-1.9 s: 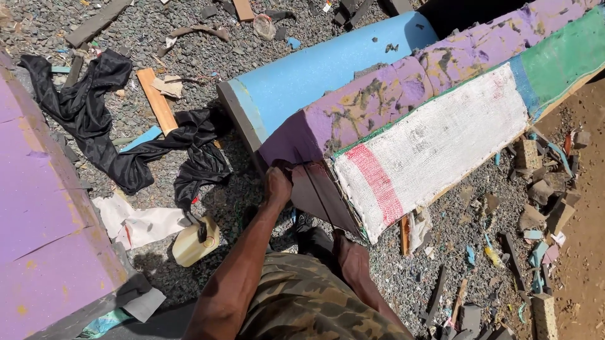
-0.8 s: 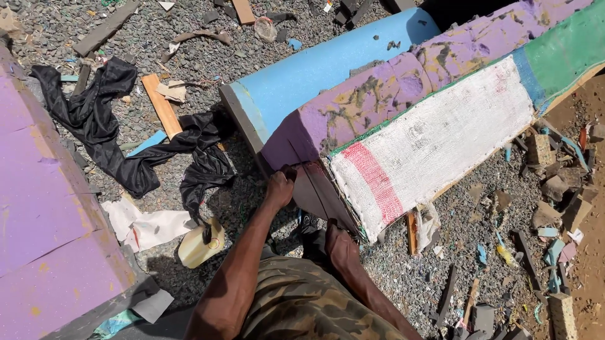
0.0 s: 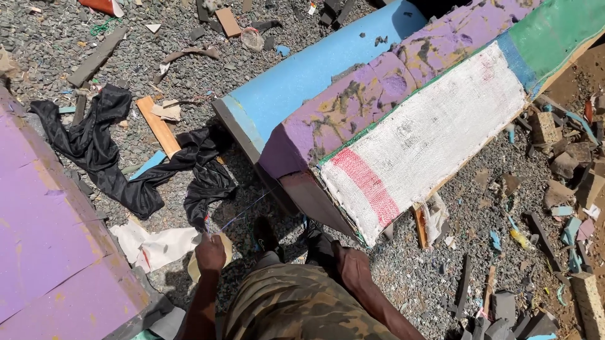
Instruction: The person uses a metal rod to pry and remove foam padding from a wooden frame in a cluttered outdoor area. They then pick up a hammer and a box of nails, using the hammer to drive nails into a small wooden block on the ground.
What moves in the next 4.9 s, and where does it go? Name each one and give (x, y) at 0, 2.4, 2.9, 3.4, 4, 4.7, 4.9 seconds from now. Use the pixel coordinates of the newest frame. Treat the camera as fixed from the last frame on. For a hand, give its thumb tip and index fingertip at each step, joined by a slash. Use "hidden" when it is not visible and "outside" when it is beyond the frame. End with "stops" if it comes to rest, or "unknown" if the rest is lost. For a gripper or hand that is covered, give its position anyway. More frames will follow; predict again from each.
metal hacksaw blade: hidden (362, 180) (362, 180) (362, 180) (360, 182) (327, 193) (333, 168)
thin blue string: (241, 212) (273, 201) (283, 201) (282, 203) (287, 176) hidden hidden
left hand: (213, 234)/(209, 236) (279, 214)/(270, 227) (280, 211)/(272, 222) (278, 212)/(269, 222) (292, 182)/(285, 183) (283, 173)/(288, 168) (282, 171)/(273, 165)

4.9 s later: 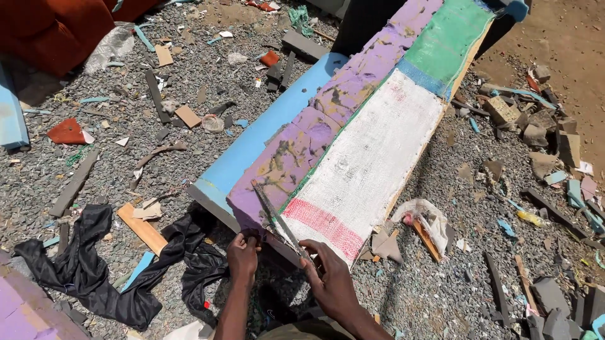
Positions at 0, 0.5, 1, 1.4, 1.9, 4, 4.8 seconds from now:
metal hacksaw blade: (281, 224) (267, 221) (270, 238) (269, 236) (271, 244) (279, 239) (284, 254)
left hand: (253, 237)/(245, 234) (249, 238)/(249, 230) (254, 232)/(255, 233) (260, 237)/(253, 234) (261, 238)/(255, 234) (203, 305)/(200, 311) (273, 238)/(262, 229)
right hand: (303, 258)/(300, 244) (295, 269)/(288, 262) (307, 285)/(302, 262) (301, 290)/(299, 260) (300, 272)/(309, 301) (307, 270)/(305, 280) (332, 300)/(319, 310)

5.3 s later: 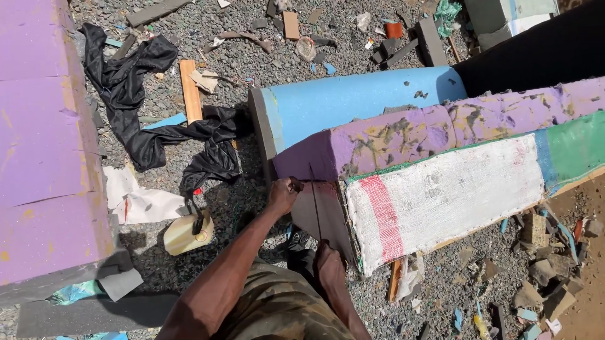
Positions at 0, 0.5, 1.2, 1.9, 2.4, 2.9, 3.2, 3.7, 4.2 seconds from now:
metal hacksaw blade: (316, 205) (310, 215) (301, 210) (365, 214) (460, 259) (515, 305) (521, 293) (602, 240) outside
left hand: (297, 190)/(303, 188) (263, 177)/(261, 184) (167, 208)/(131, 203) (246, 192)/(240, 183) (376, 210)/(378, 203) (490, 250)/(496, 246) (524, 237)/(530, 232) (597, 193)/(602, 187) (585, 165)/(585, 159)
right hand: (329, 254)/(323, 266) (335, 262)/(322, 269) (314, 261)/(309, 257) (362, 275)/(349, 281) (448, 305)/(429, 300) outside/(488, 336) (515, 330)/(497, 325) (593, 272)/(577, 269) outside/(604, 232)

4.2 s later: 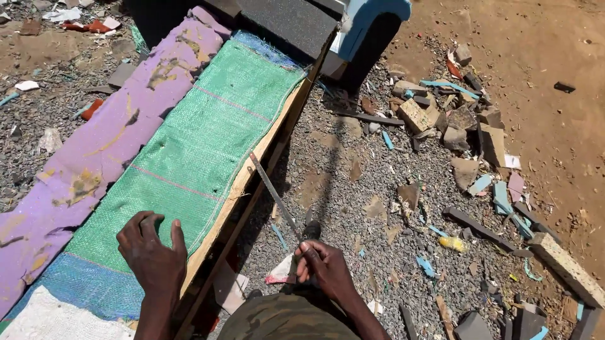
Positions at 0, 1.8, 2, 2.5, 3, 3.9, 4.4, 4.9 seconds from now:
metal hacksaw blade: (277, 199) outside outside outside outside outside (292, 1) (322, 60)
left hand: (172, 223)/(160, 220) (276, 119)/(287, 131) (344, 70)/(343, 76) (353, 22)/(342, 34) (374, 95)/(372, 101) (368, 109)/(370, 111) (399, 84)/(400, 87) (414, 101)/(412, 104)
right hand: (303, 251)/(294, 256) outside outside outside outside outside outside (380, 12)/(382, 13)

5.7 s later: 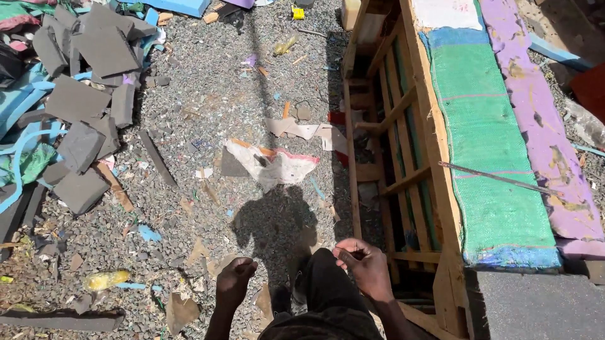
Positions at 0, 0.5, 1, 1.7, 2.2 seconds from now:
left hand: (256, 264)/(252, 262) (295, 164)/(295, 169) (292, 46)/(290, 54) outside outside
right hand: (334, 250)/(334, 250) (309, 128)/(310, 136) (355, 16)/(351, 17) outside outside

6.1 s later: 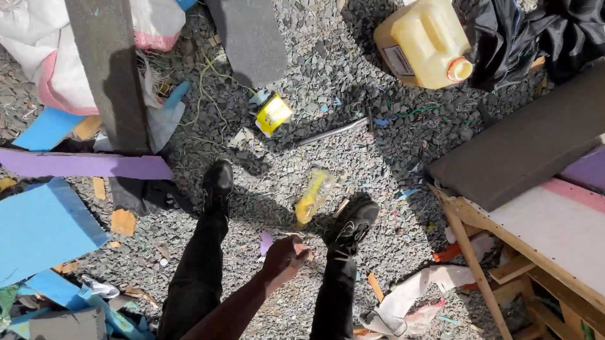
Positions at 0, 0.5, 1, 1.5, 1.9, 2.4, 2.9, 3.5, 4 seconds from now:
small yellow nail box: (273, 114) (273, 114) (285, 133) (280, 219) (276, 217) (287, 243) (275, 234) (278, 271) (285, 286)
metal hammer: (333, 132) (333, 132) (333, 132) (333, 132) (333, 132) (333, 132) (347, 145) (270, 153) (271, 154)
left hand: (313, 253)/(302, 248) (299, 249)/(289, 241) (299, 245)/(290, 240) (284, 242)/(263, 208) (285, 225)/(258, 203) (297, 248)/(280, 224) (289, 254)/(266, 218) (283, 282)/(271, 253) (288, 292)/(278, 269)
right hand: (531, 270)/(514, 258) (252, 137)/(269, 126) (282, 143)/(289, 144) (282, 226)/(282, 219) (279, 227)/(281, 217) (322, 140)/(321, 143) (336, 148)/(332, 149) (269, 172)/(266, 177) (267, 174)/(271, 177)

